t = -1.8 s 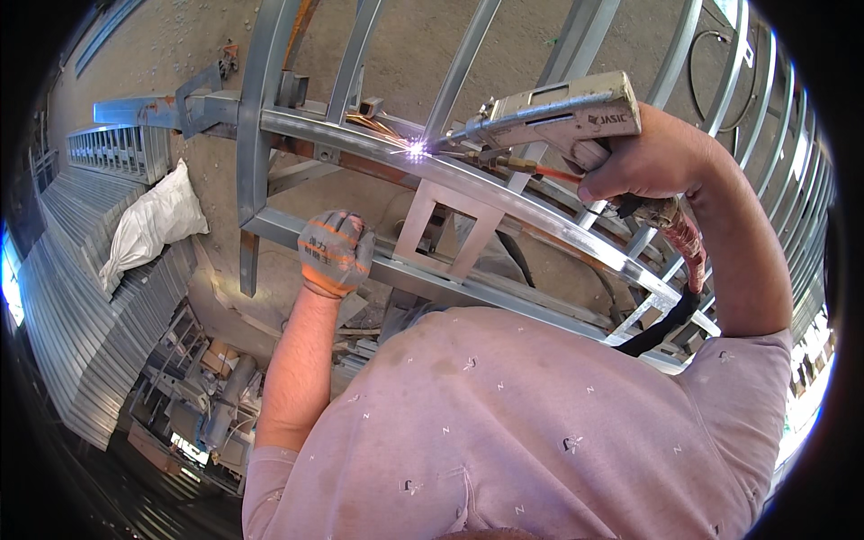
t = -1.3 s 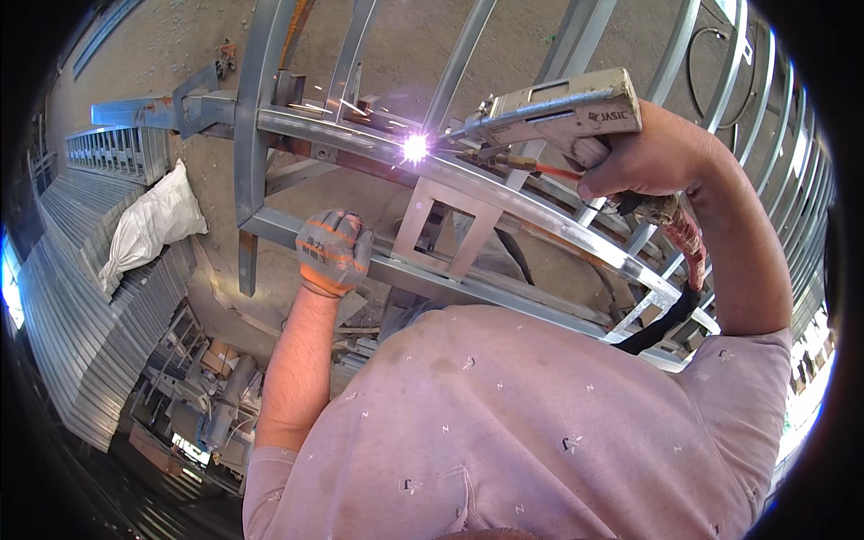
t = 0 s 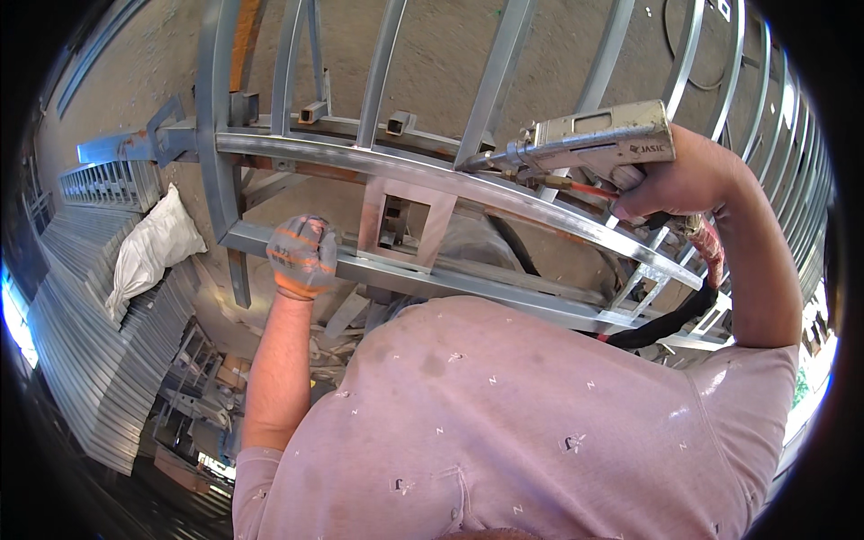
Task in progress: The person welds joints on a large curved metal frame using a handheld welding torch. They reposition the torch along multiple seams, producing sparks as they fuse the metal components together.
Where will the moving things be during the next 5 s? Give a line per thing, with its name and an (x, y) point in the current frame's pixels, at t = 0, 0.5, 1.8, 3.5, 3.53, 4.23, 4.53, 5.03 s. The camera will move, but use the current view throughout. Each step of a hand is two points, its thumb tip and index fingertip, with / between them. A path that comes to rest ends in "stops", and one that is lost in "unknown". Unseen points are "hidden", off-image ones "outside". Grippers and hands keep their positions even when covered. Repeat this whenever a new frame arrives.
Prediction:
handheld JASIC welding torch: (601, 143) (598, 143) (606, 148) (803, 210) (786, 200) (635, 137) (636, 144) (642, 147)
left hand: (326, 230)/(322, 231) (327, 231)/(322, 231) (323, 230)/(320, 230) (473, 256)/(469, 253) (471, 257)/(467, 254) (465, 267)/(464, 262) stops
right hand: (627, 219)/(605, 168) (627, 217)/(604, 168) (632, 220)/(605, 169) (802, 272)/(813, 229) (789, 256)/(798, 209) (645, 197)/(644, 178) (650, 205)/(643, 184) (656, 212)/(651, 190)

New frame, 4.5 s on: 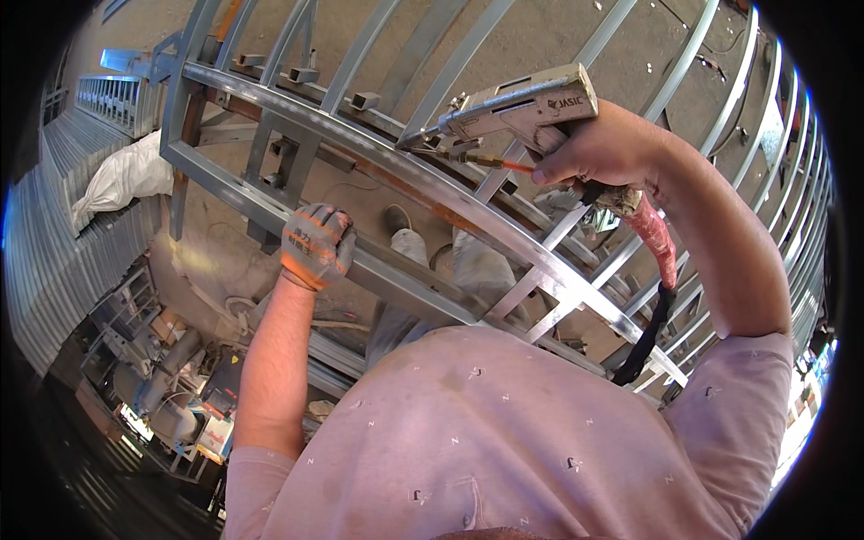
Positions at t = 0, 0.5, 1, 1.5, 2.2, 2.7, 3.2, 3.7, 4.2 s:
handheld JASIC welding torch: (528, 111) (531, 111) (534, 111) (539, 115) (551, 129) (610, 181) (605, 188) stops
right hand: (538, 179)/(540, 161) (543, 184)/(546, 167) (546, 185)/(548, 166) (552, 188)/(553, 171) (566, 202)/(566, 181) (616, 249)/(605, 211) (612, 256)/(603, 218) (613, 257)/(605, 220) (617, 259)/(609, 225)

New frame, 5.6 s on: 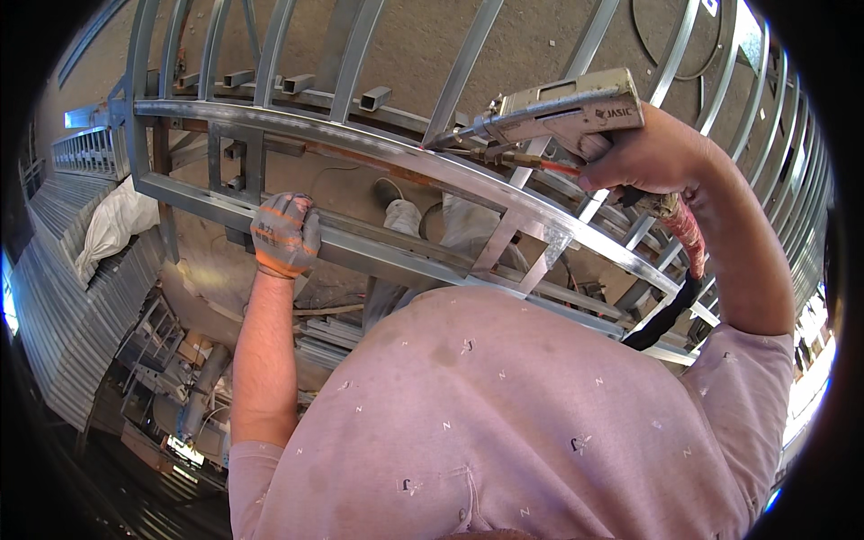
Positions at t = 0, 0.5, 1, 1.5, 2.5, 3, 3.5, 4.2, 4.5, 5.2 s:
handheld JASIC welding torch: (568, 115) (569, 115) (568, 115) (569, 115) (615, 128) (637, 169) (636, 168) (639, 168) (640, 170) (677, 192)
right hand: (587, 185)/(573, 149) (589, 186)/(574, 150) (587, 185)/(573, 151) (587, 185)/(575, 154) (629, 204)/(616, 162) (652, 237)/(638, 194) (652, 234)/(633, 193) (654, 234)/(634, 192) (655, 235)/(636, 194) (681, 261)/(673, 222)

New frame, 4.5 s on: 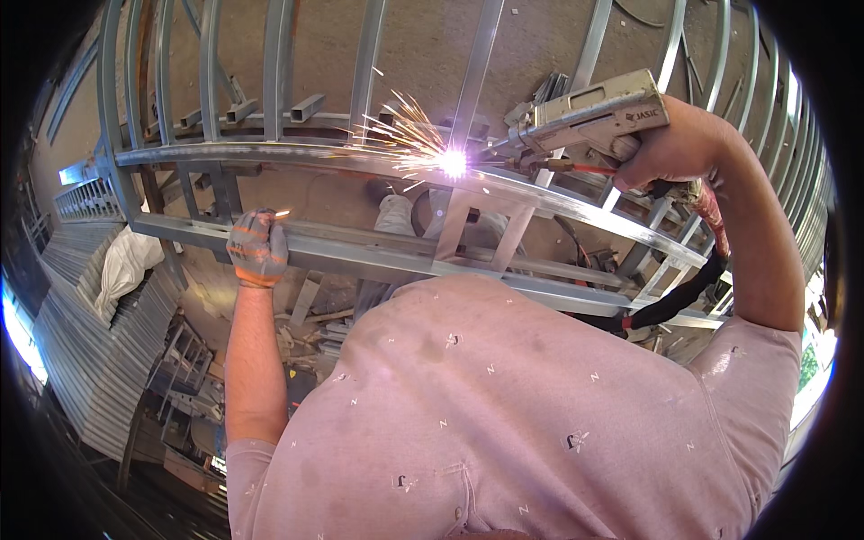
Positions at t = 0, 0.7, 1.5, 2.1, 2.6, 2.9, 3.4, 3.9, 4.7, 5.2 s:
handheld JASIC welding torch: (598, 117) (647, 135) (657, 146) (651, 134) (655, 136) (657, 139) (659, 143) (699, 169) (694, 177) (693, 176)
left hand: (273, 223)/(273, 218) (274, 218)/(272, 218) (555, 495)/(556, 517) (522, 510)/(529, 536) (386, 279)/(383, 287) (354, 233)/(345, 236) (345, 227)/(338, 221) (341, 227)/(334, 221) (333, 229)/(325, 219) (329, 229)/(322, 218)
right hand: (627, 187)/(601, 146) (666, 213)/(651, 170) (674, 217)/(663, 177) (674, 206)/(658, 166) (675, 210)/(657, 167) (674, 212)/(654, 172) (677, 214)/(656, 173) (708, 233)/(695, 197) (702, 235)/(689, 203) (702, 236)/(685, 200)

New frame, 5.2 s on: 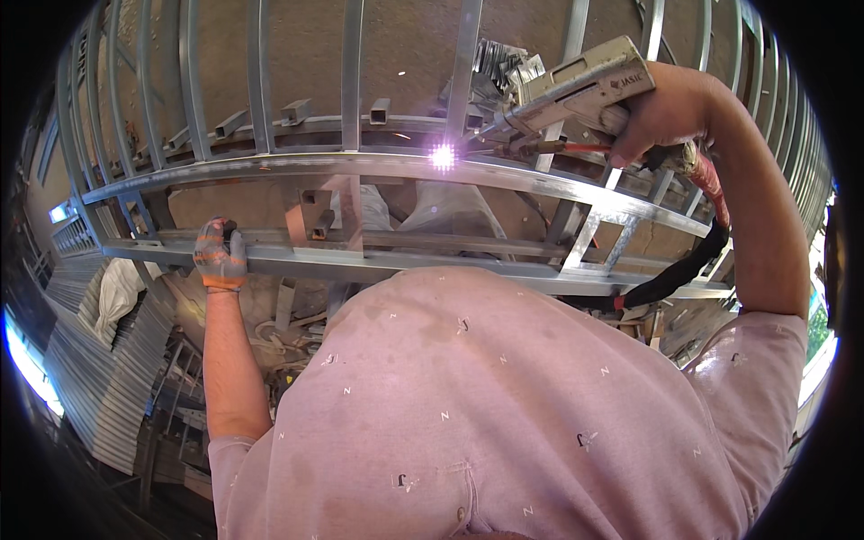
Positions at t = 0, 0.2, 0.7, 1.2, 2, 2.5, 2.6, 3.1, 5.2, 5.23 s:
handheld JASIC welding torch: (590, 89) (590, 90) (594, 92) (598, 93) (654, 137) (651, 134) (652, 133) (652, 134) (376, 200) (372, 200)
left hand: (234, 232)/(228, 223) (234, 232)/(227, 224) (233, 232)/(227, 223) (230, 231)/(224, 222) (226, 230)/(218, 221) (223, 231)/(214, 220) (223, 231)/(214, 221) (224, 232)/(215, 222) (211, 213)/(204, 206) (211, 212)/(204, 206)
right hand: (623, 166)/(593, 125) (624, 166)/(593, 125) (628, 169)/(594, 126) (628, 169)/(599, 128) (679, 207)/(658, 163) (678, 207)/(650, 159) (676, 204)/(650, 160) (676, 202)/(654, 162) (400, 258)/(397, 226) (395, 258)/(393, 227)

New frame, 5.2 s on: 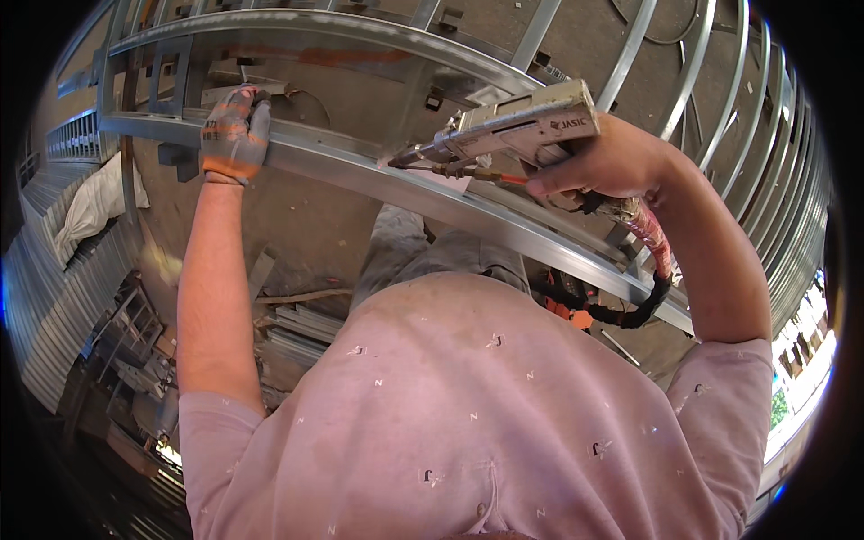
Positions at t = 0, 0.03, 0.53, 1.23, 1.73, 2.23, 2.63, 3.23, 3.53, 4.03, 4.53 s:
handheld JASIC welding torch: (524, 127) (520, 125) (522, 127) (526, 127) (529, 128) (532, 130) (573, 150) (587, 173) stops
right hand: (536, 192)/(526, 166) (531, 191)/(520, 165) (534, 195)/(519, 162) (547, 201)/(529, 164) (550, 199)/(527, 157) (551, 201)/(528, 161) (589, 217)/(569, 176) (601, 241)/(580, 189) (603, 242)/(578, 189) unknown

